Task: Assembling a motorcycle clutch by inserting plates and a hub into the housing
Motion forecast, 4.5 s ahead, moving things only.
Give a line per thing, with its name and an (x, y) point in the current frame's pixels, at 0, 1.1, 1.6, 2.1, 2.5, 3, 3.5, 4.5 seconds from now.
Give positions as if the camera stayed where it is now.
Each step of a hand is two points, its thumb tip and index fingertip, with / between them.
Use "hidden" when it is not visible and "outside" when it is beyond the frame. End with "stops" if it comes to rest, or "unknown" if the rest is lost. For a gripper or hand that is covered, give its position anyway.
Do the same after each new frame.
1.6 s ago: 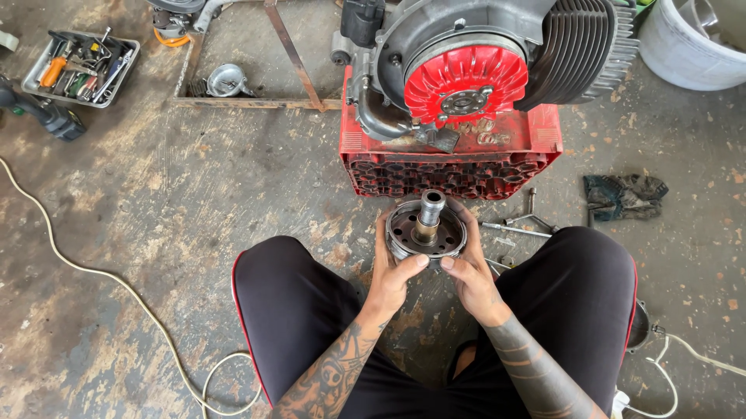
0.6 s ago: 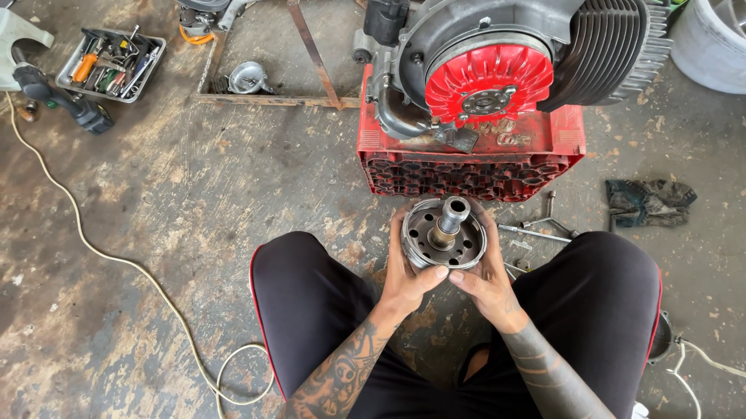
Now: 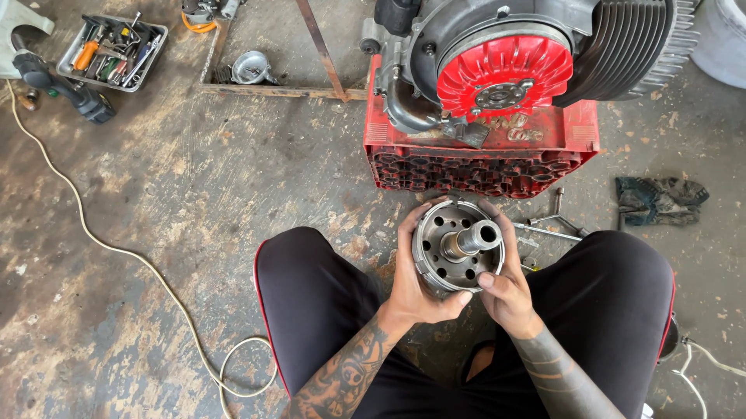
round metal clutch housing with central shaft: (458, 244) (458, 236) (464, 242) (464, 243) (467, 244) (461, 242) (474, 243) (482, 242)
left hand: (475, 296)/(430, 204) (470, 281)/(431, 196) (469, 282)/(434, 202) (471, 280)/(437, 205) (473, 279)/(439, 205) (442, 275)/(439, 209) (458, 281)/(450, 205) (466, 276)/(462, 204)
right hand: (483, 284)/(487, 203) (475, 283)/(489, 196) (475, 285)/(496, 210) (475, 282)/(494, 209) (477, 278)/(495, 212) (500, 277)/(498, 205) (510, 279)/(502, 211) (515, 278)/(520, 211)

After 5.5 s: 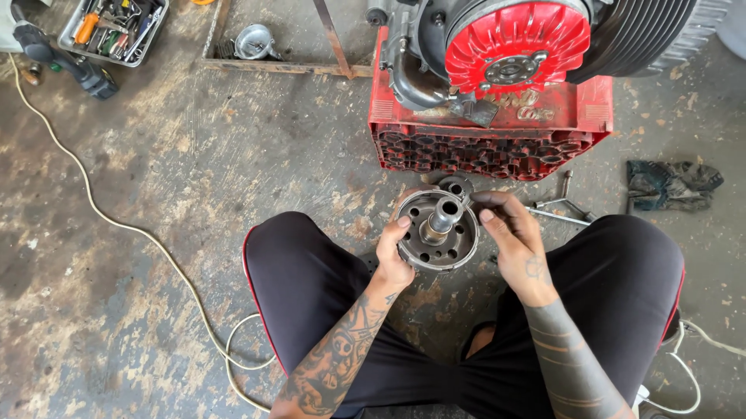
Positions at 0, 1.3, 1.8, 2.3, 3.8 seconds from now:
round metal clutch housing with central shaft: (436, 229) (447, 254) (458, 239) (459, 263) (481, 221)
left hand: (407, 217)/(427, 192) (451, 276)/(462, 221) (402, 204)/(416, 172) (461, 227)/(469, 235) (478, 199)/(485, 197)
right hand: (486, 211)/(474, 197) (449, 286)/(457, 291) (461, 275)/(455, 271) (441, 302)/(457, 300) (471, 233)/(482, 231)

